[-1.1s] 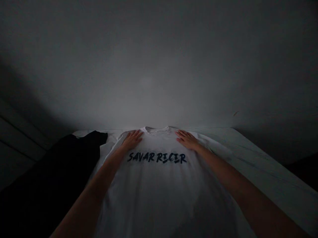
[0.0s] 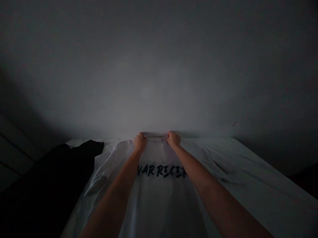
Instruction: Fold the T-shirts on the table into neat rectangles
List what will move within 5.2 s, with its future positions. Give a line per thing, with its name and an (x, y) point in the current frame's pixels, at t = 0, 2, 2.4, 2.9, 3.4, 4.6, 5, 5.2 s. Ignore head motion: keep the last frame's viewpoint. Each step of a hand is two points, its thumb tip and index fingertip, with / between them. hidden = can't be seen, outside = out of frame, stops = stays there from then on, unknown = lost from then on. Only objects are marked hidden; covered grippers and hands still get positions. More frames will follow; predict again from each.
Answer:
white T-shirt with dark lettering: (159, 193) (161, 206) (162, 209) (157, 203) stops
left hand: (143, 137)/(142, 137) outside outside outside outside (137, 159)/(136, 152) (135, 151)/(134, 143) (138, 150)/(139, 142)
right hand: (168, 137)/(168, 137) outside outside outside outside/(222, 226) (175, 157)/(179, 149) (175, 147)/(178, 140) (168, 148)/(169, 141)

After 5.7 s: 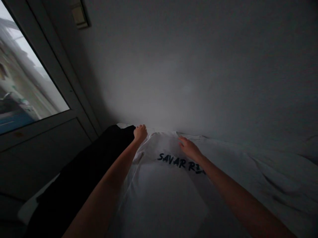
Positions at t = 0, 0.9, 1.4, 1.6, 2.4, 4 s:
white T-shirt with dark lettering: (176, 190) (184, 193) (184, 194) (183, 194) (180, 189) (184, 184)
left hand: (148, 132)/(146, 130) (133, 130)/(132, 128) (134, 137)/(128, 133) (133, 146)/(129, 139) (145, 137)/(142, 132) (249, 155)/(246, 150)
right hand: (180, 143)/(178, 139) (153, 139)/(157, 134) (153, 139)/(157, 133) (153, 139)/(157, 133) (156, 139)/(157, 133) (243, 155)/(240, 151)

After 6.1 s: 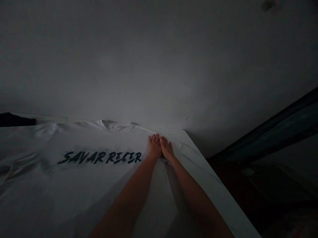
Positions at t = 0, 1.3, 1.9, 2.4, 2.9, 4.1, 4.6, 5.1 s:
white T-shirt with dark lettering: (94, 188) (94, 188) (94, 188) (94, 188) (94, 188) (105, 186) (109, 185) (107, 192)
left hand: (162, 145)/(162, 138) (67, 141)/(69, 132) (95, 168)/(101, 154) outside/(48, 221) unknown
right hand: (161, 141)/(160, 136) (85, 166)/(92, 152) (109, 166)/(115, 155) (130, 210)/(139, 188) outside/(173, 216) (154, 135)/(154, 133) (152, 130)/(151, 130) (141, 141)/(144, 135)

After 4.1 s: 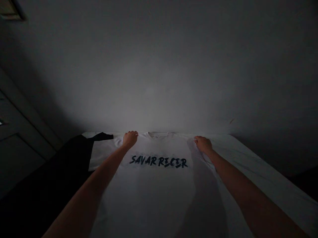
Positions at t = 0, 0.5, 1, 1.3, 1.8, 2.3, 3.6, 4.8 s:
white T-shirt with dark lettering: (158, 186) (160, 187) (159, 193) (159, 193) (159, 192) (163, 190) (169, 193) (170, 188)
left hand: (137, 136)/(137, 135) (142, 133)/(141, 134) (135, 149)/(135, 143) (135, 164)/(133, 154) (106, 182)/(103, 178) (102, 206)/(101, 207) outside unknown
right hand: (194, 141)/(193, 140) (190, 136)/(189, 137) (182, 147)/(184, 142) (162, 153)/(161, 145) (135, 144)/(133, 142) (108, 147)/(106, 144) (150, 137)/(152, 139) (163, 147)/(161, 149)

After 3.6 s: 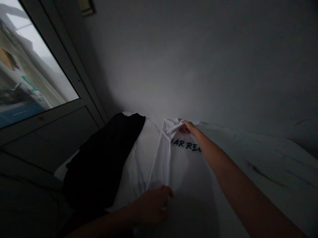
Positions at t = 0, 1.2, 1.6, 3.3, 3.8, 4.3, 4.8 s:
white T-shirt with dark lettering: (191, 173) (192, 171) (190, 172) (187, 166) (188, 167) (196, 171) (196, 171)
right hand: (180, 122)/(181, 124) (192, 134)/(190, 134) (180, 136)/(178, 128) unknown

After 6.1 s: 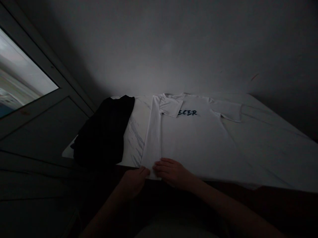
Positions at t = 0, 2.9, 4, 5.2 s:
white T-shirt with dark lettering: (186, 134) (173, 136) (169, 134) (168, 135)
left hand: (141, 180)/(147, 179) (185, 96)/(185, 94) (171, 96)/(169, 95) (173, 101)/(170, 101)
right hand: (160, 178)/(155, 179) (199, 107)/(195, 105) (185, 93)/(188, 94) (187, 93)/(188, 93)

